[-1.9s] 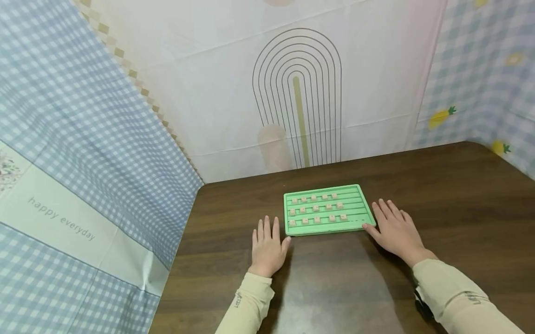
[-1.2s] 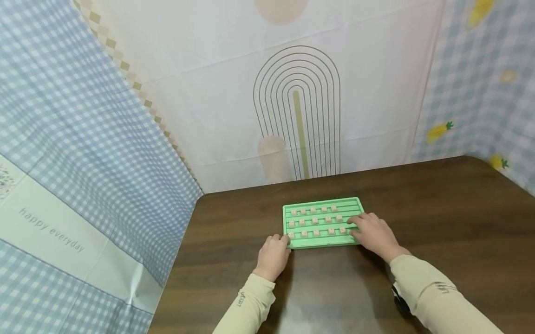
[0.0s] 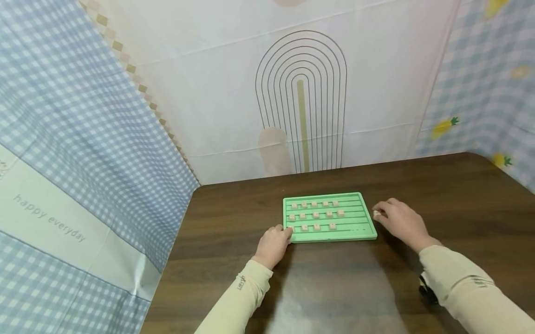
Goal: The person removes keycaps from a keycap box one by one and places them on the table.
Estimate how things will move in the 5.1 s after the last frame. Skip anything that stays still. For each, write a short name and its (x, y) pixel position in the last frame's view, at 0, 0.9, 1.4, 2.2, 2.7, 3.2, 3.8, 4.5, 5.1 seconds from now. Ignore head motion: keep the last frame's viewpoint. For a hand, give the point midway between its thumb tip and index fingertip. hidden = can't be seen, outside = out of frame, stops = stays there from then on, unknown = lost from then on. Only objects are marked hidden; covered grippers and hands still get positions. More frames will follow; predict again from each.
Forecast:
pale pink keycap: (376, 214) (394, 225) stops
pale pink keycap: (333, 225) (333, 225) (333, 225) (332, 226) (339, 220) (383, 217) (385, 225) stops
right hand: (374, 215) (391, 222) (344, 219) (331, 226) (340, 220) (382, 217) (386, 223) (361, 218) (316, 226)

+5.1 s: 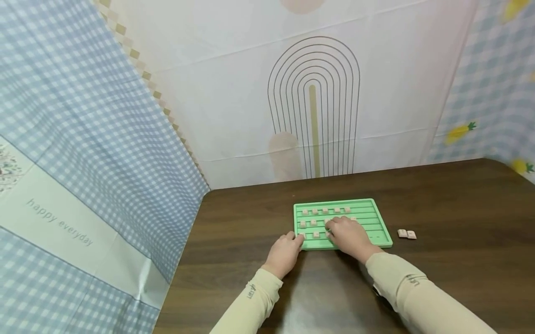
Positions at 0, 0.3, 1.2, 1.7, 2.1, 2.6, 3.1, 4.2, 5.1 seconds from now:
pale pink keycap: (329, 233) (328, 234) (351, 222) (418, 228) (420, 235) stops
pale pink keycap: (316, 235) (316, 235) (316, 235) (316, 235) (316, 235) (316, 235) (316, 235) (316, 235) (380, 222)
right hand: (327, 232) (329, 232) (352, 222) (417, 229) (421, 235) (419, 232) (367, 223) (316, 233) (379, 223)

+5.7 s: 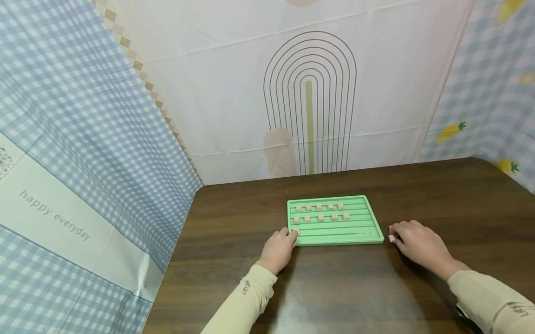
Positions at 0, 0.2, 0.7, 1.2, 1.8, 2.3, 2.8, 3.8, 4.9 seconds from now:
pale pink keycap: (296, 232) (296, 232) (296, 232) (296, 232) (296, 231) (296, 231) (326, 219) (404, 239) hidden
right hand: (392, 237) (392, 237) (385, 231) (325, 226) (298, 230) (297, 230) (327, 221) (403, 239) (359, 220)

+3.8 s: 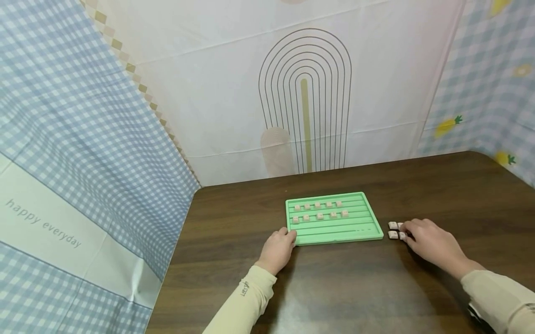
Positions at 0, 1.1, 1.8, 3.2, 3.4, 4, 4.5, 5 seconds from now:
pale pink keycap: (344, 213) (344, 213) (344, 215) (415, 238) stops
right hand: (403, 235) (358, 217) (342, 211) (413, 237) (412, 238) (403, 224) (339, 215) (331, 216)

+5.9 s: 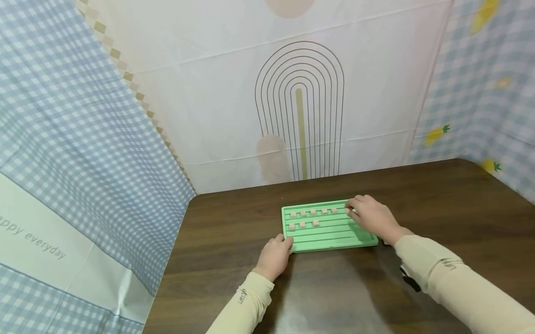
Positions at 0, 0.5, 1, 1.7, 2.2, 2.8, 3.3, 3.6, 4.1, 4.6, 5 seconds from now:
pale pink keycap: (348, 211) (417, 224) (421, 243) stops
pale pink keycap: (316, 223) (316, 223) (316, 223) (316, 223) (316, 223) (314, 223) (316, 219) (336, 210) (400, 216) (416, 232) (415, 232)
right hand: (348, 212) (413, 225) (418, 244) (383, 221) (322, 222) (315, 221) (316, 217) (337, 212) (398, 217) (414, 233) (412, 232)

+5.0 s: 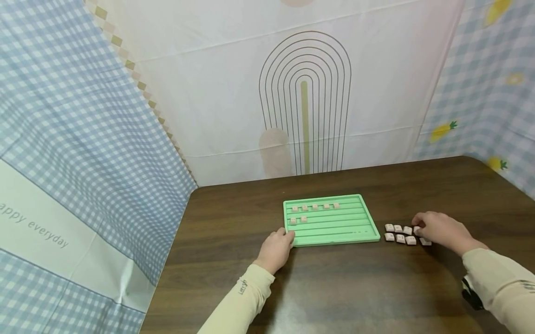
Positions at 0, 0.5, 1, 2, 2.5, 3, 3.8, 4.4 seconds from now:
pale pink keycap: (303, 219) (303, 219) (303, 219) (304, 219) (337, 209) (387, 242) stops
right hand: (414, 229) (389, 210) (313, 213) (304, 218) (337, 211) (387, 242) (384, 241) (320, 219)

